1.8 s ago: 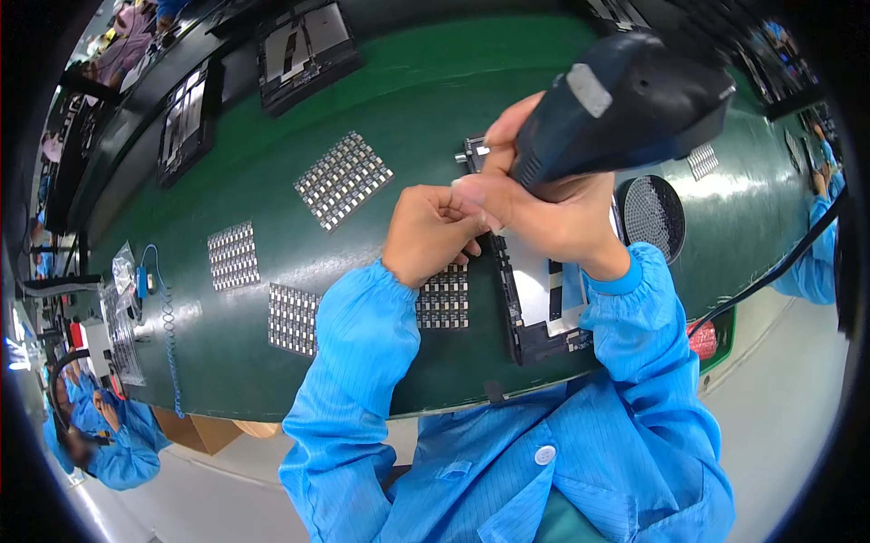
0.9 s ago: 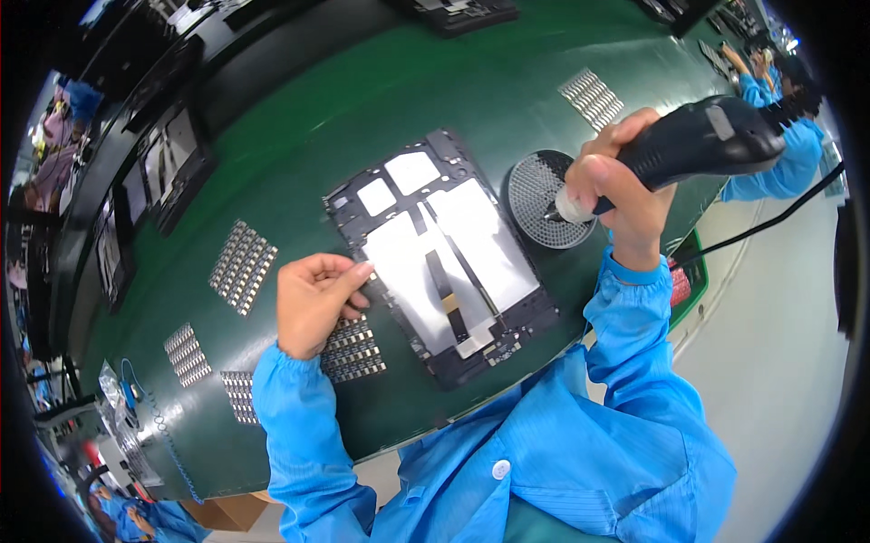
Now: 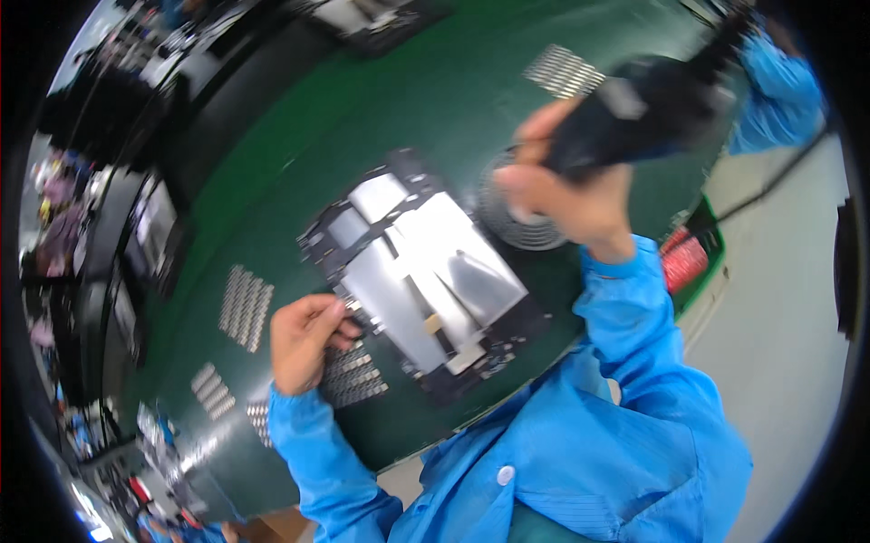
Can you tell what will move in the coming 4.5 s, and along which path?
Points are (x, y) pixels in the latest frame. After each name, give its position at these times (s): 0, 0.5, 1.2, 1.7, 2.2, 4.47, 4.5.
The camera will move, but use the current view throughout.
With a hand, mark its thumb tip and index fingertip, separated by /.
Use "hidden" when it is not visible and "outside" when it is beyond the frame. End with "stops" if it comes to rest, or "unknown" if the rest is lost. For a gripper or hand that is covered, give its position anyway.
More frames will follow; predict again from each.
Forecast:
black electric screwdriver: (625, 119) (291, 153) (283, 175) (300, 185) (539, 207) (645, 76) (644, 77)
open black tablet chassis: (421, 276) (421, 276) (421, 276) (421, 276) (271, 189) (169, 213) (169, 213)
open black tablet chassis: (374, 16) (374, 16) (374, 16) (374, 16) (374, 16) (459, 221) (460, 220)
left hand: (338, 306)/(345, 305) (364, 296)/(373, 296) (363, 296)/(372, 299) (470, 385)/(462, 365) (327, 259)/(297, 235) (494, 351)/(490, 315) (497, 349)/(494, 313)
right hand: (502, 175)/(524, 134) (264, 290)/(243, 248) (265, 283)/(251, 245) (276, 301)/(256, 269) (415, 292)/(418, 226) (565, 110)/(582, 69) (564, 110)/(581, 68)

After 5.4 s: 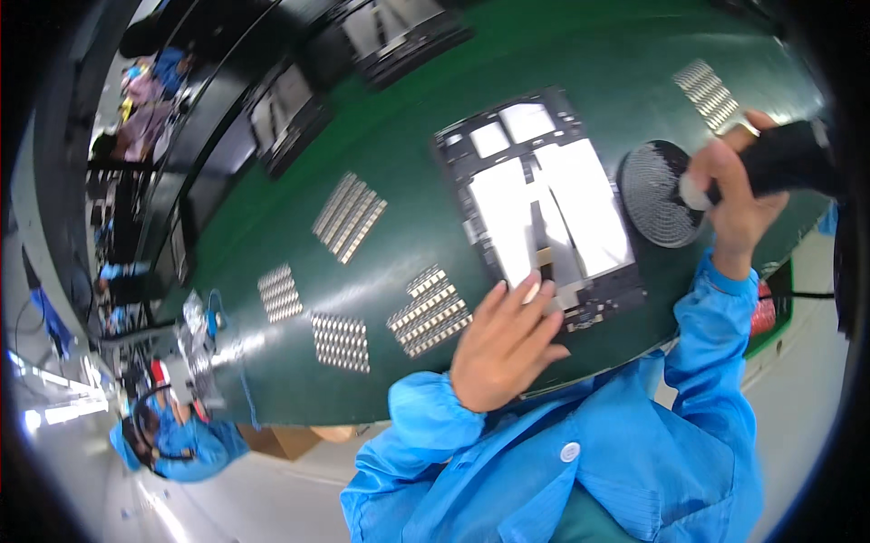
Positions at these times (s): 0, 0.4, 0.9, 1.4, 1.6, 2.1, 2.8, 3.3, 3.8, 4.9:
black electric screwdriver: (775, 163) (764, 167) (773, 169) (763, 172) (726, 143) (472, 67) (482, 98) (731, 87) (753, 147) (722, 84)
open black tablet chassis: (537, 210) (534, 230) stops
left hand: (552, 348)/(550, 310) (423, 306)/(407, 284) (415, 293)/(404, 292) (470, 203)/(466, 199) (474, 200)/(470, 197) (475, 206)/(462, 206) (476, 202)/(467, 202) (476, 205)/(457, 208) (456, 209)/(439, 211) (489, 216)/(482, 222)
right hand: (714, 141)/(733, 109) (710, 148)/(734, 104) (713, 153)/(739, 106) (626, 181)/(674, 97) (547, 190)/(583, 86) (392, 174)/(392, 110) (402, 198)/(396, 143) (559, 125)/(592, 54) (653, 157)/(678, 117) (536, 155)/(561, 78)

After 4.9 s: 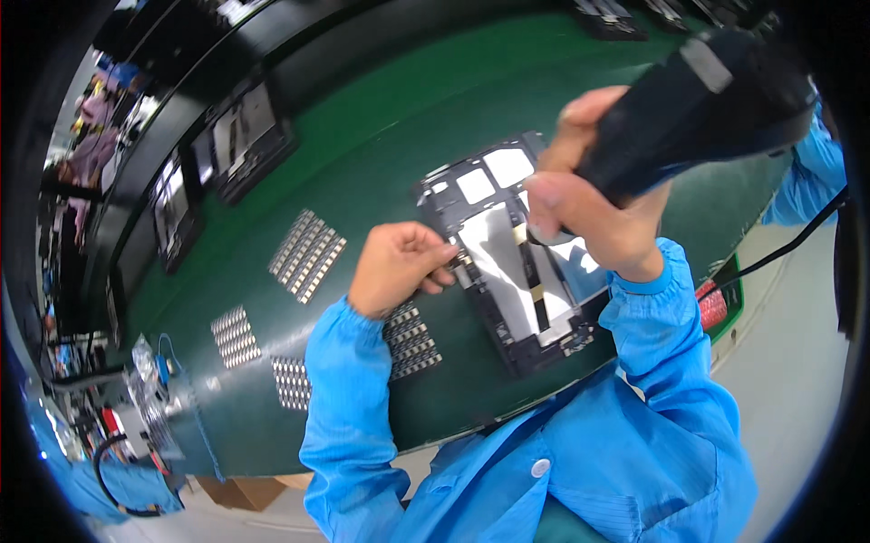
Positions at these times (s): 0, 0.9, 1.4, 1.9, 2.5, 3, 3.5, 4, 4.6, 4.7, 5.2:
black electric screwdriver: (687, 119) (525, 109) (542, 146) (737, 183) (615, 188) (547, 168) (531, 152) (731, 146) (699, 133) (699, 134) (693, 131)
open black tablet chassis: (514, 255) (514, 255) (514, 255) (514, 255) (348, 45) (410, 39) stops
open black tablet chassis: (245, 136) (245, 136) (245, 136) (245, 136) (245, 136) (204, 166) (181, 179) (539, 233) (533, 230) (530, 230) (509, 232)
left hand: (454, 247)/(446, 253) (448, 236)/(445, 245) (445, 239)/(446, 242) (515, 324)/(508, 310) (354, 148)/(339, 114) (195, 248)/(192, 214) (126, 263)/(112, 241) (451, 360)/(468, 324) (521, 358)/(530, 321) stops
right hand: (528, 183)/(551, 114) (409, 209)/(414, 145) (409, 236)/(410, 184) (599, 159)/(658, 101) (536, 210)/(561, 168) (529, 198)/(550, 159) (523, 192)/(541, 153) (663, 151)/(682, 128) (637, 143)/(657, 120) (634, 144)/(654, 121) (625, 142)/(642, 121)

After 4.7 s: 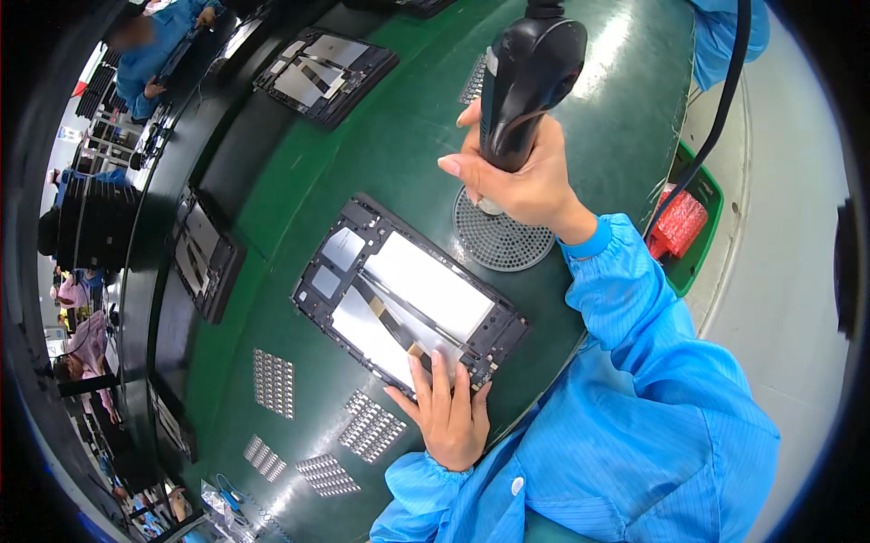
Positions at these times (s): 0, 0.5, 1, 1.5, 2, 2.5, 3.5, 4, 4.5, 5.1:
black electric screwdriver: (526, 88) (512, 93) (543, 147) (506, 202) (249, 259) (251, 282) (265, 301) (318, 202) (553, 126) (529, 137)
partly used sheet of metal clips: (371, 426) (371, 426) (374, 419) (381, 423) (389, 409) (389, 409) (389, 409) (389, 409) (376, 414) (359, 418)
left hand: (481, 392)/(464, 365) (481, 392)/(461, 366) (361, 418)/(344, 407) (364, 410)/(355, 410) (346, 341)/(346, 336) (346, 330)/(343, 328) (342, 333)/(341, 331) (393, 397)/(372, 382) (368, 399)/(360, 406) (374, 407)/(363, 403)
right hand: (450, 162)/(460, 118) (435, 171)/(446, 130) (474, 166)/(476, 101) (427, 245)/(420, 158) (266, 352)/(229, 307) (262, 359)/(234, 323) (277, 364)/(249, 345) (308, 323)/(260, 209) (454, 214)/(460, 160) (446, 232)/(453, 189)

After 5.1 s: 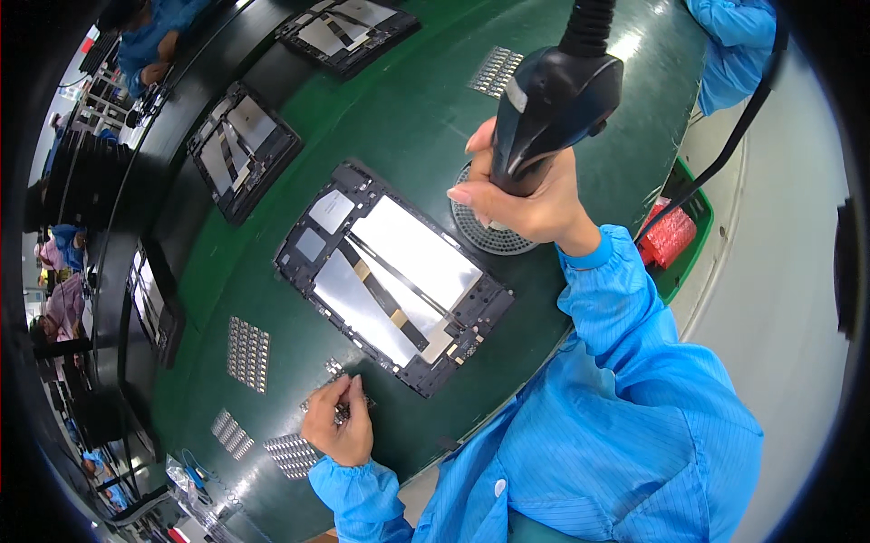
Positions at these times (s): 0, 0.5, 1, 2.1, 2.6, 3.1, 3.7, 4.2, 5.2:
black electric screwdriver: (548, 115) (337, 148) (224, 206) (235, 206) (595, 274) (568, 305) (466, 264) (451, 236) (614, 82)
open black tablet chassis: (394, 278) (394, 278) (394, 278) (395, 284) (368, 291) (228, 400) (156, 341) (144, 339) (144, 339)
open black tablet chassis: (242, 149) (242, 149) (242, 149) (242, 149) (242, 149) (242, 149) (242, 149) (175, 251) (391, 295)
partly used sheet of metal clips: (337, 394) (319, 391) stops
left hand: (354, 383)/(343, 377) (378, 350)/(361, 320) (316, 355)/(309, 345) (469, 366)/(444, 343) (444, 384)/(416, 354) (309, 428)/(262, 419) (195, 381)/(171, 362) (209, 312)/(194, 273) (444, 406)/(422, 380)
right hand: (457, 196)/(468, 156) (289, 275)/(247, 195) (234, 299)/(216, 261) (237, 310)/(225, 272) (584, 374)/(554, 351) (574, 394)/(530, 387) (463, 384)/(378, 329) (438, 366)/(365, 264) (503, 157)/(521, 109)

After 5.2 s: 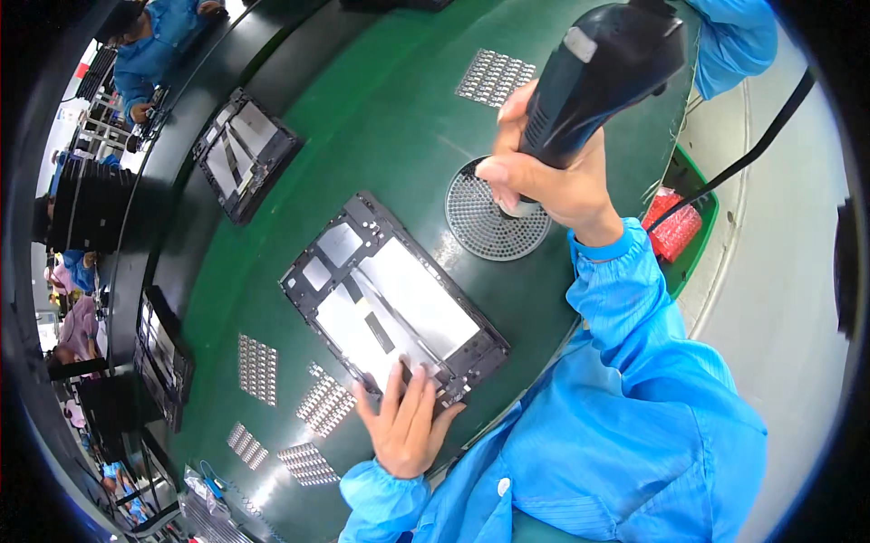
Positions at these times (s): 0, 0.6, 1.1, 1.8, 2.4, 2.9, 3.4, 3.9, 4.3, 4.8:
black electric screwdriver: (591, 84) (576, 85) (567, 90) (305, 202) (258, 238) (270, 264) (403, 117) (558, 108) (547, 110) (567, 119)
open black tablet chassis: (391, 305) (407, 263) (404, 290) stops
partly used sheet of metal clips: (326, 402) (326, 402) (326, 402) (326, 402) (326, 402) (326, 402) (326, 402) (329, 394) (331, 396) (332, 384)
left hand: (449, 410)/(426, 386) (466, 364)/(460, 341) (332, 368)/(326, 355) (340, 310)/(337, 307) (340, 305)/(343, 311) (311, 327)/(311, 327) unknown
right hand: (483, 171)/(499, 121) (489, 159)/(500, 118) (483, 166)/(488, 122) (280, 339)/(257, 284) (264, 336)/(239, 296) (271, 351)/(252, 324) (337, 247)/(306, 154) (459, 194)/(468, 147) (457, 195)/(469, 151) (463, 187)/(476, 128)

